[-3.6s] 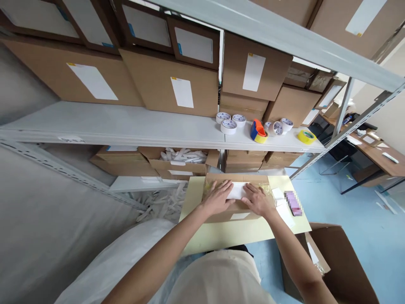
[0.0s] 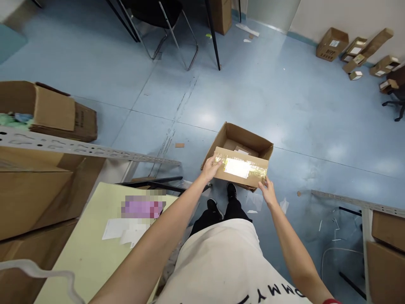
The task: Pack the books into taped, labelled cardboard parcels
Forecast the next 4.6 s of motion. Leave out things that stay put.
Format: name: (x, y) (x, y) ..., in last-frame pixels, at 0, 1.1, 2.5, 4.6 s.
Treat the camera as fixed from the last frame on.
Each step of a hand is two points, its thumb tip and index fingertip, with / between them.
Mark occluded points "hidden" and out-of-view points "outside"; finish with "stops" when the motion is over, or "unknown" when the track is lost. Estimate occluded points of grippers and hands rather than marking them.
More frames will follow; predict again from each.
white shipping label: (237, 168) (245, 156) stops
taped cardboard parcel: (239, 169) (234, 180) stops
left hand: (223, 160)/(219, 155) outside/(151, 286) outside outside
right hand: (256, 182)/(262, 174) (170, 247)/(164, 237) outside outside

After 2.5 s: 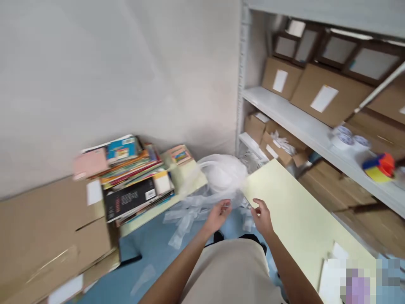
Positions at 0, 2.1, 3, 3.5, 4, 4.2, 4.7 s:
pink and white book: hidden hidden (153, 195) (171, 180) (110, 175) (108, 180) (146, 178)
left hand: (233, 207)/(232, 202) (123, 210)/(117, 213) (123, 213)/(117, 214) (118, 211)/(117, 212) (96, 213)/(115, 197) (99, 209)/(116, 200) (130, 207)/(147, 195)
right hand: (252, 208)/(252, 201) (159, 193)/(163, 187) (164, 184)/(172, 182) (182, 172)/(190, 169) (125, 196)/(138, 183) (120, 205)/(135, 188) (172, 177)/(173, 174)

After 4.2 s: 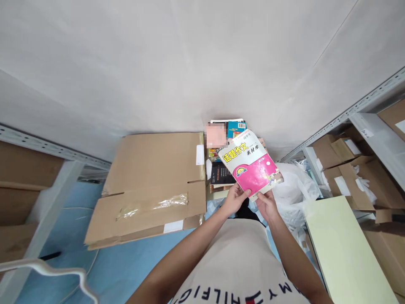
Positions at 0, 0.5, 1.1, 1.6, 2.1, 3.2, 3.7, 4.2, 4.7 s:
pink and white book: (251, 164) (281, 178) (372, 249) (393, 279) (389, 259) outside outside (404, 263) (398, 264)
left hand: (251, 190)/(251, 182) (273, 201)/(274, 191) (355, 242)/(346, 226) (368, 265)/(355, 255) (364, 245)/(354, 242) unknown
right hand: (258, 191)/(262, 178) (318, 196)/(298, 183) (395, 273)/(385, 261) outside outside outside outside outside outside

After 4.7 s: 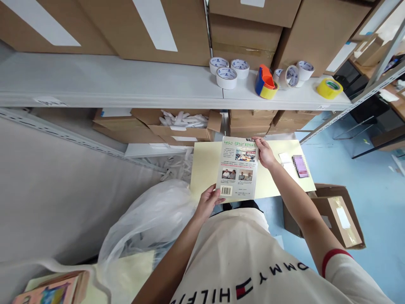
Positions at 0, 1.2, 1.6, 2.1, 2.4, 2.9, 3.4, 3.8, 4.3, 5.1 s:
pink and white book: (239, 168) (235, 173) (238, 175) (237, 173) (241, 171) (246, 170) (239, 170) (220, 171) (215, 171) (210, 162)
left hand: (220, 189)/(223, 184) (222, 194)/(224, 191) (221, 186)/(221, 184) (217, 184)/(222, 182) (225, 182)/(227, 176) (233, 185)/(231, 176) (225, 185)/(225, 178) (203, 182)/(205, 178) (199, 181)/(201, 177) (191, 173)/(195, 172)
right hand: (254, 137)/(253, 139) (240, 148)/(242, 146) (235, 151)/(236, 147) (250, 175)/(248, 162) (255, 179)/(254, 164) (265, 177)/(262, 162) (256, 174)/(253, 161) (227, 174)/(225, 163) (222, 174)/(222, 165) (219, 172)/(219, 163)

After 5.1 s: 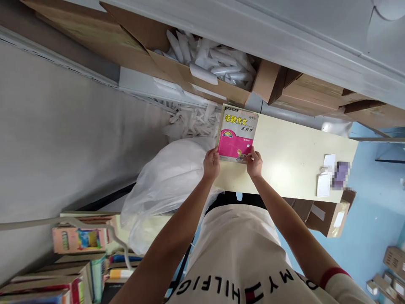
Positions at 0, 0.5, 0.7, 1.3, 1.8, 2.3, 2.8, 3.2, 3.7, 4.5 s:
orange and blue tape dispenser: outside outside outside outside outside outside (324, 166) (304, 164) (300, 164) (306, 166)
left hand: (216, 152)/(219, 148) (214, 151)/(218, 148) (217, 153)/(220, 148) (307, 152)/(303, 135) outside outside (321, 181)/(313, 170) (302, 178)/(298, 169) (300, 180)/(294, 166) (241, 212)/(233, 203)
right hand: (248, 156)/(250, 144) (245, 154)/(249, 144) (249, 159)/(257, 146) (365, 149)/(366, 134) outside outside (325, 181)/(323, 169) (306, 175)/(304, 167) (304, 175)/(301, 167) (269, 194)/(263, 186)

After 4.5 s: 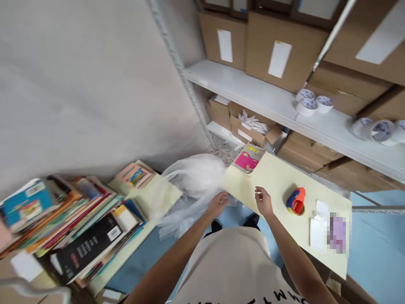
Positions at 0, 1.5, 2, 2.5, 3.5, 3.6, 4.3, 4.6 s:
white foam wrapping sheet: (196, 179) (194, 181) (183, 187) (180, 199) (249, 193) (252, 192) (242, 182) (240, 183)
left hand: (231, 199)/(228, 195) (181, 177)/(184, 171) (165, 193)/(167, 189) unknown

